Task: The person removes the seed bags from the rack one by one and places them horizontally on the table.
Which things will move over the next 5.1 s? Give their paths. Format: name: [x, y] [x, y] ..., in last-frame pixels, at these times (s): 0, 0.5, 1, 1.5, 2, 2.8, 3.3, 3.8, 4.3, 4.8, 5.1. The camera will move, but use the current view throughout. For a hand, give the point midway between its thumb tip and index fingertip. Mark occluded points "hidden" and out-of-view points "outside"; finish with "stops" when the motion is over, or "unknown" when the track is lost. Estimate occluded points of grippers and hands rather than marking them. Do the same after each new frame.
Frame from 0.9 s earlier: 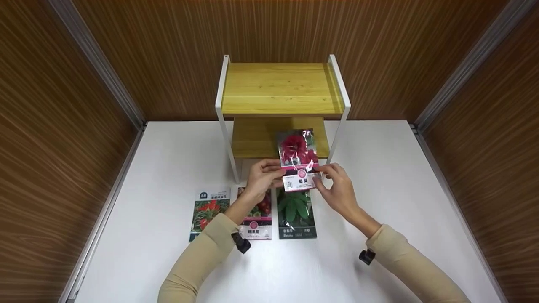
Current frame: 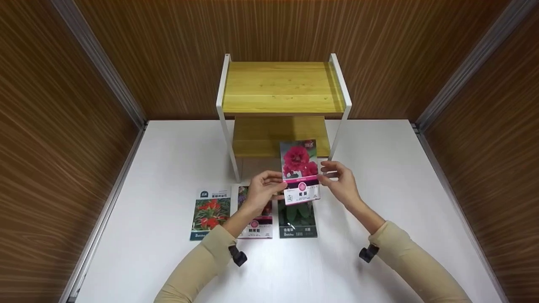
pink flower seed packet: [300, 172] [301, 177] [301, 182] [304, 188] [306, 192] [312, 199] [319, 203] [326, 204] [332, 205] [335, 205] [337, 206]
left hand: [290, 178] [291, 185] [292, 189] [294, 195] [295, 199] [302, 205] [308, 207] [315, 207] [321, 207] stops
right hand: [324, 168] [322, 172] [321, 175] [323, 181] [325, 187] [332, 194] [337, 198] [345, 199] [351, 200] [354, 201] [355, 201]

